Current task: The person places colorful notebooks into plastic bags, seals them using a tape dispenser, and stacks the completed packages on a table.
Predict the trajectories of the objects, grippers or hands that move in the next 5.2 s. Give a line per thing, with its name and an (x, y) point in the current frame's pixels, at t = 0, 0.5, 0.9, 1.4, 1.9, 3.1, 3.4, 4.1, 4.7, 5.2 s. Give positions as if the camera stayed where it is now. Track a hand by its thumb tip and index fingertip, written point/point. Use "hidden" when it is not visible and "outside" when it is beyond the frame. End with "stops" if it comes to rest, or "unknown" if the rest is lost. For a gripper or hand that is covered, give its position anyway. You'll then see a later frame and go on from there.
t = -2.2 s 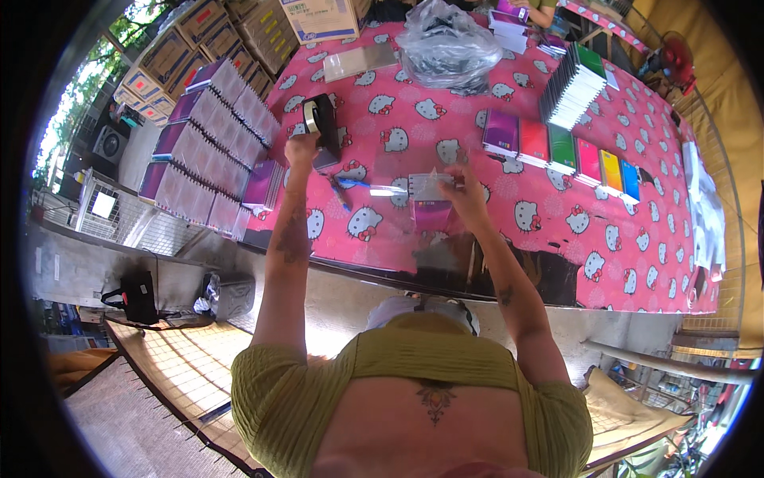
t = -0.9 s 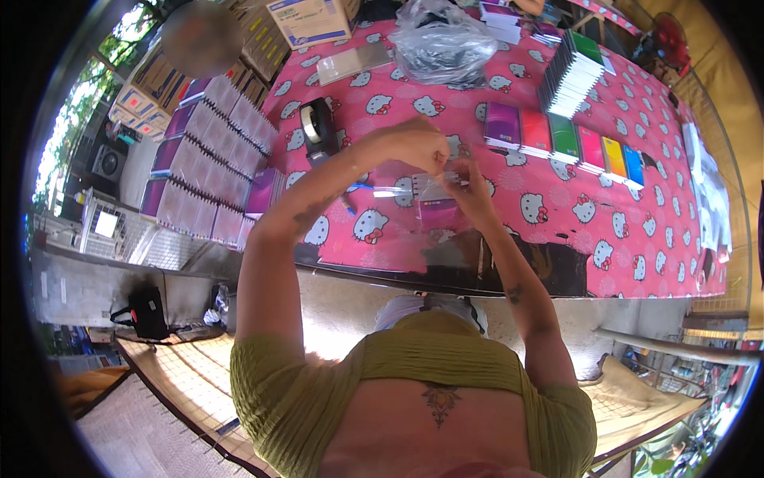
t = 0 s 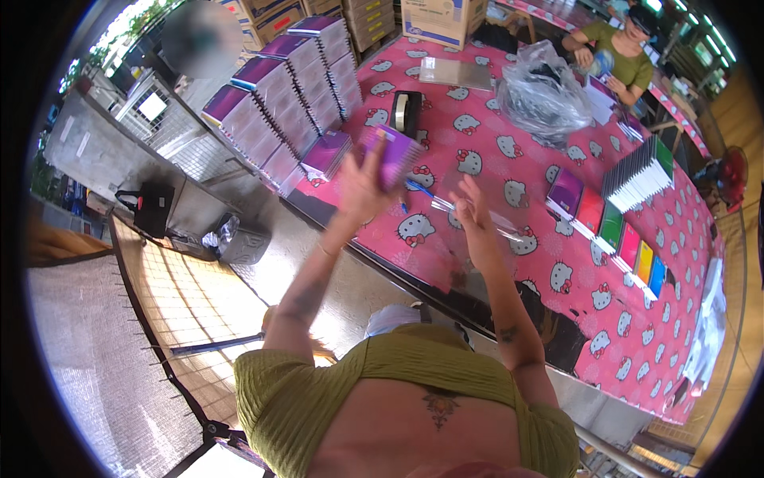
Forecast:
wrapped notebook pack with purple cover: (388, 155) (330, 148) stops
bundle of multicolored spiral notebooks: hidden hidden hidden (598, 312) (585, 310) (597, 312) (599, 310) (609, 308) (582, 304) (579, 298)
left hand: (397, 187)/(380, 135) (378, 151)/(363, 124) (628, 290)/(642, 277) (637, 285)/(637, 277) (571, 221)/(582, 212) (618, 296)/(610, 288) (545, 182)/(530, 174) (616, 311)/(638, 297) (575, 299)/(591, 291) (582, 199)/(582, 191)
right hand: (463, 202)/(468, 184) (564, 287)/(574, 278) (640, 297)/(653, 284) (602, 320)/(604, 310) (602, 252)/(607, 237) (635, 278)/(639, 266) (630, 294)/(635, 288) (630, 321)/(633, 315) (643, 294)/(649, 284) (591, 313)/(612, 304)

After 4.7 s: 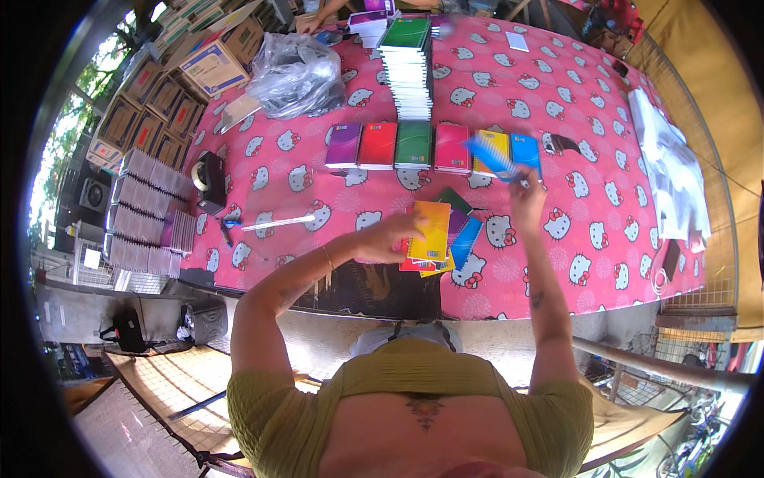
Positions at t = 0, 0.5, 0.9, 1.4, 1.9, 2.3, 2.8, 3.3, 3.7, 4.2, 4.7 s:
bundle of multicolored spiral notebooks: (437, 237) (440, 229) (430, 232) (414, 247) (394, 231) (394, 237) (394, 237) (393, 241) (392, 237) (373, 233) (278, 224)
left hand: (402, 240)/(417, 223) (343, 144)/(340, 137) (421, 220)/(412, 193) (380, 264)/(389, 239) (393, 254)/(383, 210) (394, 259)/(381, 211) (394, 264)/(379, 212) (394, 265)/(383, 219) (384, 261)/(377, 207) (369, 248)/(353, 217) (272, 217)/(265, 226)
right hand: (509, 185)/(508, 171) (453, 241)/(479, 217) (456, 224)/(466, 213) (419, 238)/(415, 237) (382, 252)/(421, 210) (382, 258)/(426, 213) (390, 252)/(427, 223) (381, 257)/(414, 222) (381, 257)/(402, 223) (373, 246)/(388, 213) (287, 221)/(303, 229)

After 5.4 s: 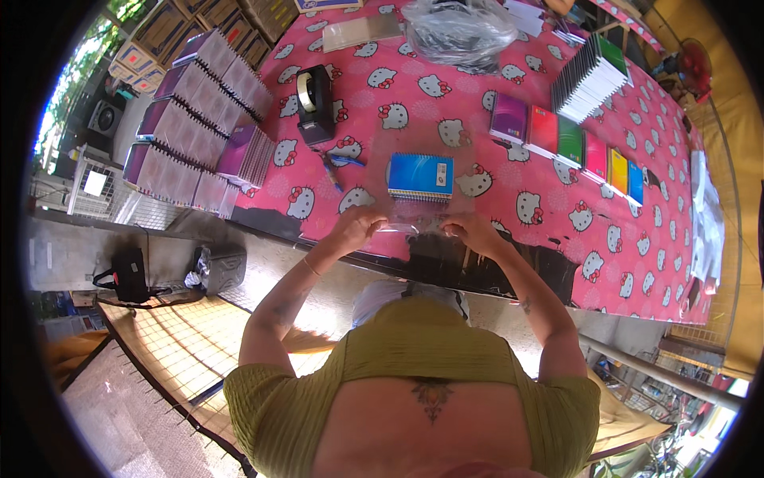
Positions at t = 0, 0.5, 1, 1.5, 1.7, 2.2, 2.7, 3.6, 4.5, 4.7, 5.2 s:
clear plastic wrapper: (418, 191) (419, 184) (423, 172) (424, 169) (422, 170) (421, 179) (418, 177) (421, 176) (416, 176) (427, 172) (425, 175)
left hand: (381, 228)/(384, 221) (376, 207)/(379, 203) (396, 141)/(396, 136) (423, 134)/(422, 129) (423, 131)/(422, 127) (411, 178)/(414, 174) (409, 186)/(417, 172) (301, 139)/(298, 140) (429, 201)/(426, 190) (417, 187)/(422, 174) (297, 126)/(287, 122)
right hand: (446, 235)/(445, 227) (456, 217)/(456, 209) (406, 217)/(411, 187) (411, 218)/(412, 189) (411, 217)/(410, 189) (408, 212)/(409, 186) (429, 195)/(426, 170) (430, 201)/(430, 180) (424, 167)/(429, 148) (435, 137)/(441, 141) (448, 175)/(445, 161)

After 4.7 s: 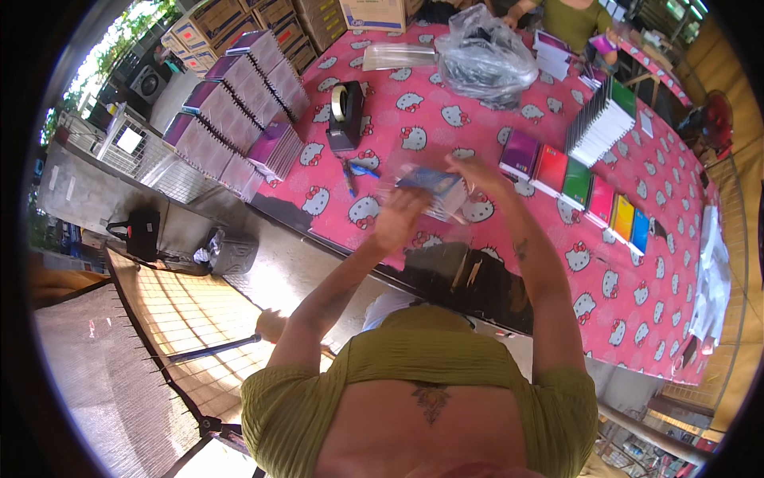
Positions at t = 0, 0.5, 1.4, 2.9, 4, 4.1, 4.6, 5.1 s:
left hand: (420, 204)/(426, 192) (324, 133)/(315, 128) (407, 172)/(416, 163) (428, 182)/(435, 157) (428, 177)/(424, 163) (434, 175)/(430, 159) (445, 202)/(450, 171) (405, 206)/(395, 178)
right hand: (444, 161)/(452, 167) (445, 192)/(444, 180) (405, 194)/(412, 169) (441, 186)/(448, 164) (445, 184)/(460, 165) (441, 183)/(456, 164) (414, 225)/(402, 225) (435, 213)/(448, 184)

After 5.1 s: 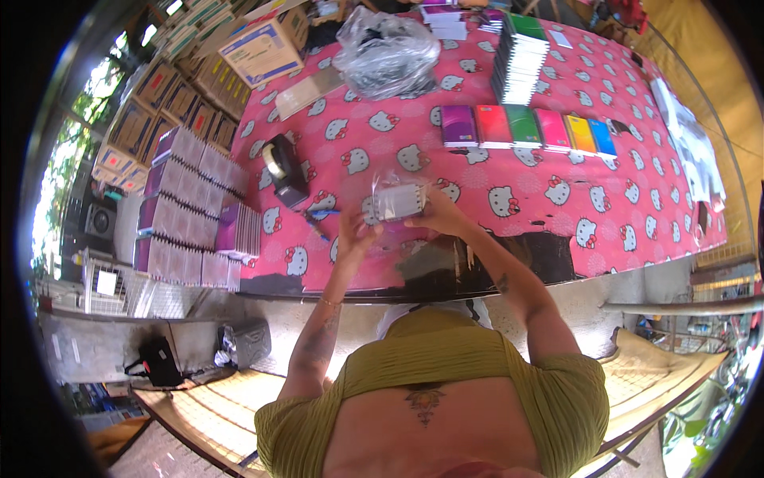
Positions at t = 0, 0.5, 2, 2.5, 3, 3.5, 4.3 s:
left hand: (378, 226)/(357, 205) (279, 188)/(278, 189) (408, 189)/(399, 158) (389, 203)/(389, 181) (396, 200)/(389, 185) (282, 190)/(275, 191) (396, 191)/(390, 189)
right hand: (407, 219)/(406, 187) (378, 228)/(373, 204) (412, 231)/(402, 208) (402, 207)/(392, 172) (410, 194)/(406, 169) (400, 199)/(401, 178) (405, 197)/(405, 170)

